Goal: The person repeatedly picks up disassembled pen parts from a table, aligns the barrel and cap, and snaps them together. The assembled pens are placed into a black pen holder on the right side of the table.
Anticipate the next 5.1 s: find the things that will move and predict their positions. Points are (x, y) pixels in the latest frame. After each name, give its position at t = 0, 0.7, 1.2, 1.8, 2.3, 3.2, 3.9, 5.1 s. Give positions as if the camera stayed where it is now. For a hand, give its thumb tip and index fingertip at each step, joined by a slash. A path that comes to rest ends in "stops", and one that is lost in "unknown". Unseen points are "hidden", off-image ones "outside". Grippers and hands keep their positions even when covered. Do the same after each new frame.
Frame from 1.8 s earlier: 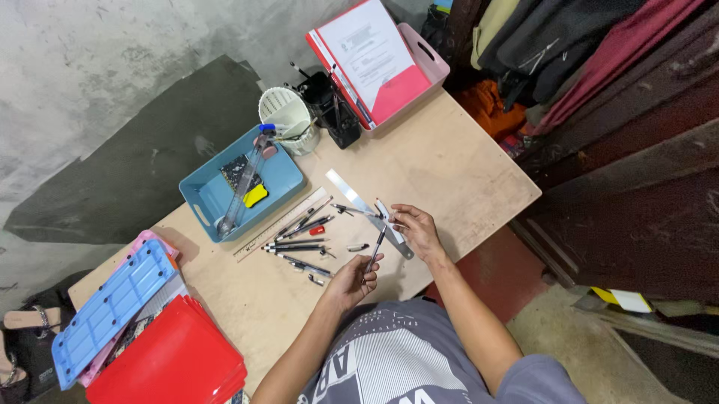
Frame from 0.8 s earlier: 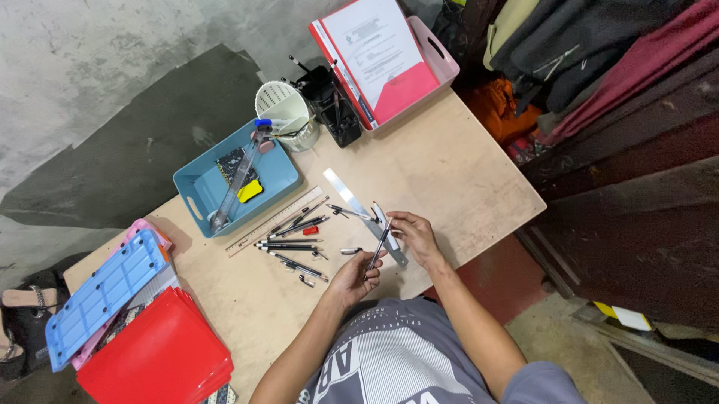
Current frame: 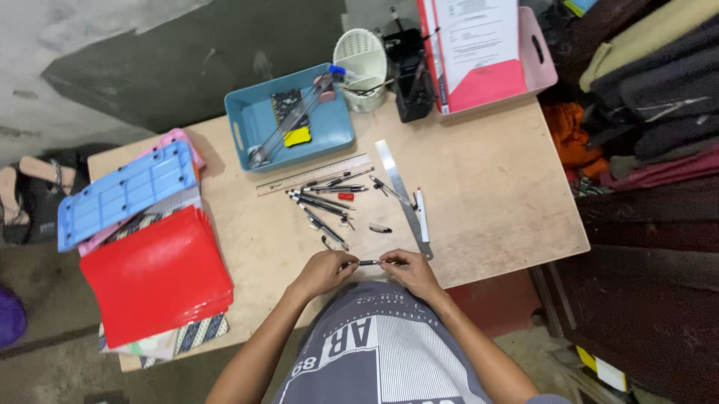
black pen with clear barrel: (364, 263) (324, 264) (301, 263) (280, 265) (269, 264) (260, 264) (283, 260) (402, 240)
pen cap with black clip: (326, 241) (326, 241) (326, 241) (326, 241) (326, 241) hidden (351, 239) (418, 228)
left hand: (354, 266)/(355, 264) (313, 272)/(315, 264) (288, 269)/(292, 260) (271, 273)/(273, 265) (262, 271)/(265, 262) (253, 271)/(256, 262) (276, 267)/(279, 259) (395, 243)/(401, 247)
right hand: (383, 266)/(381, 260) (344, 265)/(343, 260) (324, 264)/(322, 259) (311, 261)/(310, 255) (309, 238)/(314, 231) (311, 232)/(313, 230) (350, 241)/(346, 235) (428, 230)/(425, 220)

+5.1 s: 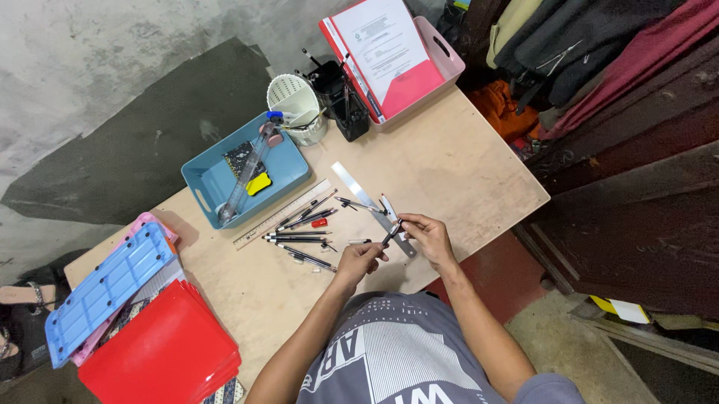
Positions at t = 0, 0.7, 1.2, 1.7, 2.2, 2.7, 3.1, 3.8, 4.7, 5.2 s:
black pen with clear barrel: (384, 241) (389, 230) (392, 226) (392, 225) (379, 253) (364, 259) (346, 267) (344, 262) (332, 131) (344, 113)
pen cap with black clip: (397, 228) (396, 219) (397, 215) (396, 218) (387, 246) (384, 250) (368, 265) (367, 258) (342, 127) hidden
left hand: (379, 246)/(386, 249) (384, 237)/(393, 241) (390, 231)/(398, 234) (390, 232)/(398, 233) (374, 260)/(378, 260) (342, 271)/(344, 270) (310, 271)/(320, 265) (308, 270)/(314, 264) (330, 144)/(324, 137) (347, 122)/(342, 113)
right hand: (404, 225)/(399, 217) (404, 214)/(398, 206) (405, 209)/(401, 203) (402, 209)/(399, 201) (394, 242)/(390, 232) (389, 249)/(385, 244) (373, 267)/(371, 263) (373, 260)/(371, 255) (419, 173)/(416, 161) (423, 164)/(420, 153)

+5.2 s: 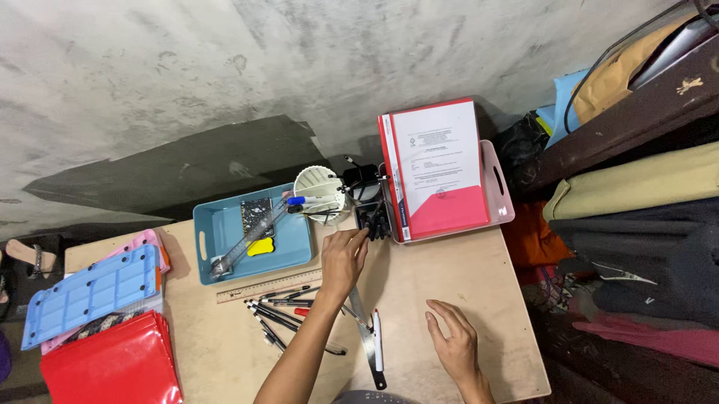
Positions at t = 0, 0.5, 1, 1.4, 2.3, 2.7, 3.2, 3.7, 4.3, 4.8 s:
left hand: (365, 240)/(365, 229) (366, 248)/(360, 231) (363, 330)/(356, 302) (342, 366)/(332, 337) outside/(213, 400) outside/(193, 396) (227, 398)/(228, 379) (243, 381)/(245, 363) (240, 338)/(245, 323) (249, 317)/(257, 309)
right hand: (429, 316)/(431, 302) (430, 315)/(431, 302) (395, 347)/(412, 305) (374, 377)/(391, 335) outside/(302, 398) outside/(279, 400) outside/(316, 385) (305, 401)/(311, 381) (289, 356)/(291, 347) (293, 351)/(296, 343)

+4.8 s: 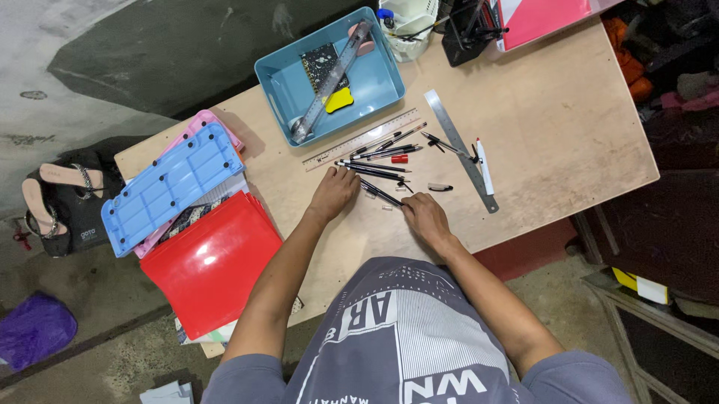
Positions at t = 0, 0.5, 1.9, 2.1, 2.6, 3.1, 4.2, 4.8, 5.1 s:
black pencil with white end: (381, 193) (383, 193) (403, 226) (413, 220) (435, 204) (433, 214) (437, 204) (433, 208) (437, 201)
left hand: (350, 187)/(355, 179) (354, 186)/(355, 181) (373, 233)/(376, 222) (380, 232)/(384, 222) (412, 222)/(416, 221) (414, 227)/(420, 225) (412, 214)/(426, 185) (385, 219)/(392, 190) (387, 198)/(377, 181)
right hand: (405, 207)/(404, 201) (405, 207)/(404, 202) (436, 231)/(434, 225) (447, 220)/(444, 215) (472, 198)/(459, 178) (458, 204)/(445, 184) (458, 216)/(456, 205) (468, 217)/(463, 207) (470, 219)/(465, 208)

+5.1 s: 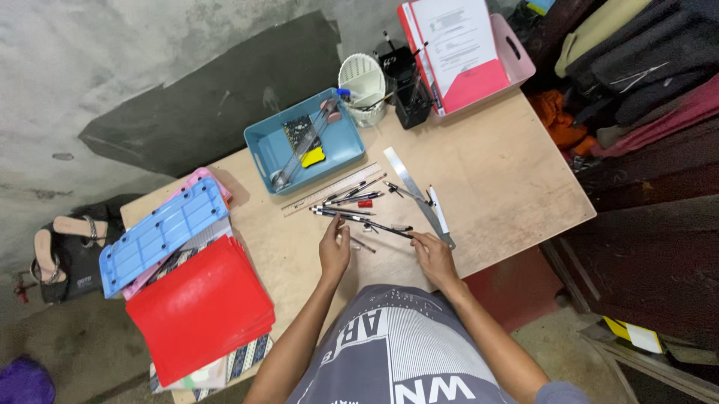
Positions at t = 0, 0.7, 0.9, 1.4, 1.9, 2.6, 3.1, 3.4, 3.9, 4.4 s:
black pencil with white end: (388, 229) (385, 232) (390, 229) (391, 236) (396, 236) (406, 244) (420, 229) (448, 172) (416, 43) hidden
left hand: (345, 228)/(338, 215) (361, 202)/(364, 201) (379, 215)/(381, 214) (384, 231)/(388, 230) (392, 232)/(393, 230) (392, 253)/(395, 249) (415, 237)/(415, 231) (416, 225)/(406, 210) (409, 219)/(401, 211) (405, 208)/(399, 204)
right hand: (415, 242)/(411, 233) (402, 258)/(402, 249) (405, 253)/(404, 244) (412, 231)/(412, 220) (379, 208)/(378, 200) (426, 239)/(424, 233) (440, 217)/(439, 213) (465, 166)/(466, 159) (431, 53)/(433, 41) (427, 84)/(426, 75)

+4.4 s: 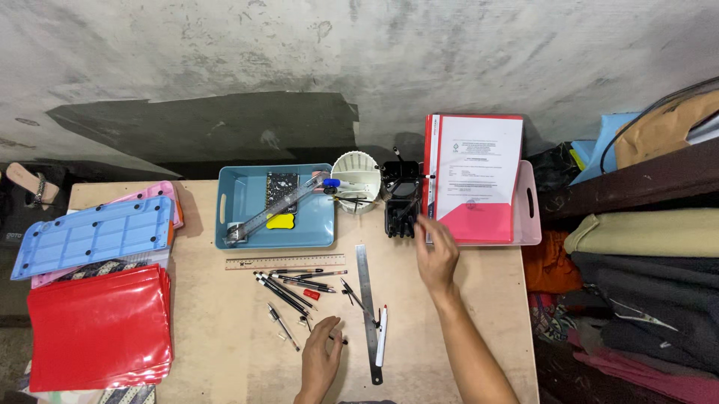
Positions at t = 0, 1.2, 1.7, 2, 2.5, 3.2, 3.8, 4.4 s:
left hand: (339, 333)/(337, 321) (262, 364)/(265, 349) (245, 369)/(249, 353) (243, 369)/(247, 351) (253, 363)/(257, 347) (278, 336)/(285, 323) (272, 333)/(278, 319) (266, 316)/(274, 312)
right hand: (417, 226)/(420, 217) (315, 397)/(326, 377) (304, 398)/(319, 375) (301, 401)/(312, 381) (302, 394)/(308, 379) (291, 349)/(297, 341) (291, 346)/(295, 342) (281, 365)/(286, 358)

